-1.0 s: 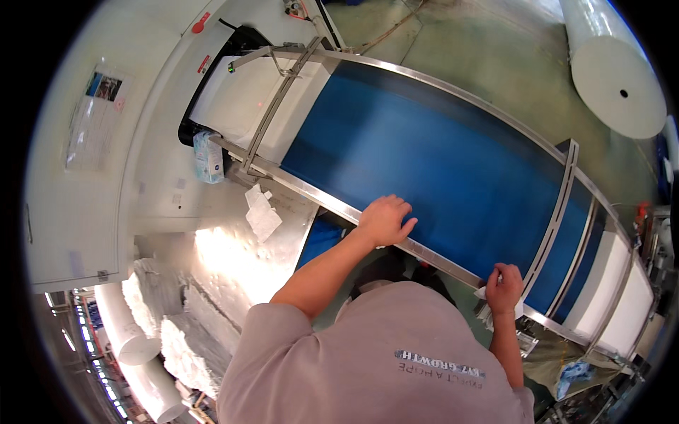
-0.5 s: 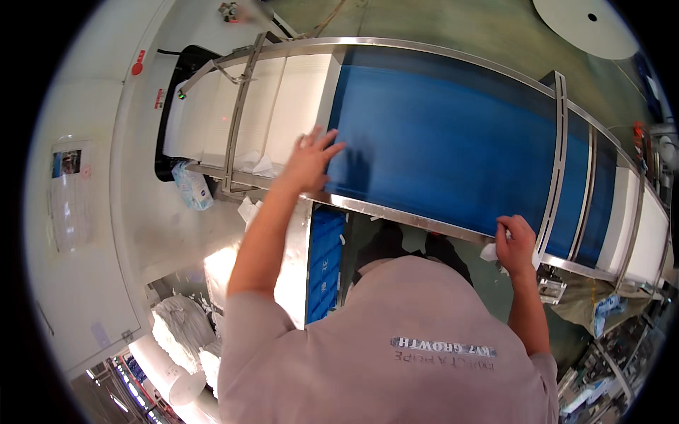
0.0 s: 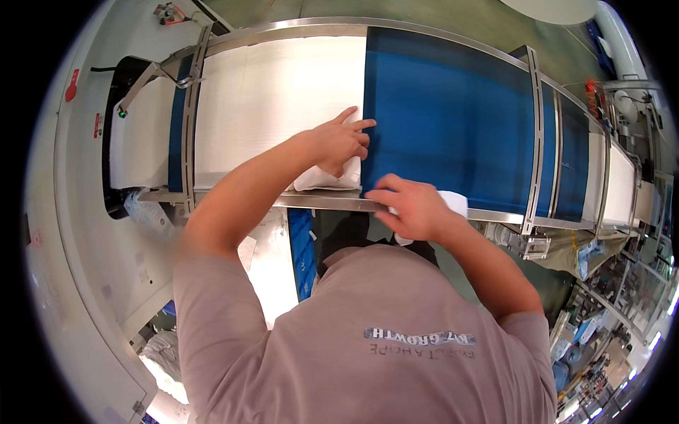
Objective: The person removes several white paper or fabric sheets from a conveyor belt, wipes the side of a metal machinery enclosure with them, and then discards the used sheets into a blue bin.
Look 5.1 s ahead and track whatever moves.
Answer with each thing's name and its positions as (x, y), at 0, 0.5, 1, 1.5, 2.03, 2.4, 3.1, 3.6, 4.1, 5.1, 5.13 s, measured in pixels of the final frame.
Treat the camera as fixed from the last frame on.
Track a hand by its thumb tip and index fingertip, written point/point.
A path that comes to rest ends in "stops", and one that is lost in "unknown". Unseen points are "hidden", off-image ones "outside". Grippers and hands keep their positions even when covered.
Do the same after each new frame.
crumpled white tissue sheets: (448, 207) (442, 204) (492, 211) (457, 220) (510, 187) (505, 260) (560, 258) (568, 240) (600, 242) (619, 258) (618, 257)
left hand: (337, 173)/(358, 161) (352, 162)/(374, 156) (357, 164)/(378, 157) (372, 164)/(393, 156) (423, 180)/(441, 169) (488, 268)/(519, 221) (518, 176)/(527, 169) (533, 202)/(551, 184) (559, 199)/(573, 188) (571, 214)/(583, 196) (572, 216)/(585, 197)
right hand: (383, 214)/(377, 200) (373, 224)/(369, 199) (493, 202)/(486, 186) (442, 217)/(420, 200) (537, 204)/(549, 208) (527, 213)/(522, 197) (556, 234)/(553, 218) (556, 225)/(550, 213) (601, 243)/(601, 233) (622, 255)/(625, 248) (620, 256)/(622, 252)

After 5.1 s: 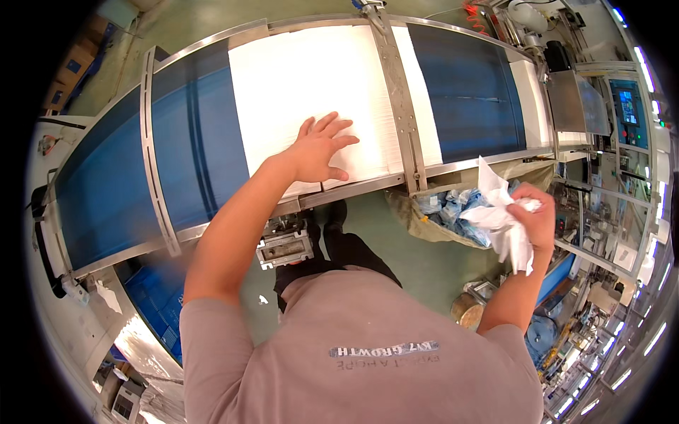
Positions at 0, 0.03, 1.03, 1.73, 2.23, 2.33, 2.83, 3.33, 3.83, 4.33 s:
crumpled white tissue sheets: (501, 217) (496, 217) (407, 233) (319, 253) (280, 362) (284, 372) (295, 404) (324, 387) (287, 410) (232, 420)
left hand: (331, 178)/(354, 138) (332, 181)/(357, 139) (361, 160)/(363, 121) (335, 266)/(302, 245) (285, 360)/(277, 362) (288, 375)/(284, 379) (297, 406)/(298, 405) (325, 388)/(331, 386) (284, 412)/(289, 411) (231, 419)/(234, 419)
right hand: (507, 210)/(512, 195) (502, 214)/(506, 204) (416, 236)/(410, 226) (323, 269)/(307, 235) (294, 360)/(278, 361) (281, 360)/(268, 357) (280, 282)/(279, 275) (233, 414)/(230, 411) (220, 392)/(217, 387) (193, 394)/(191, 389)

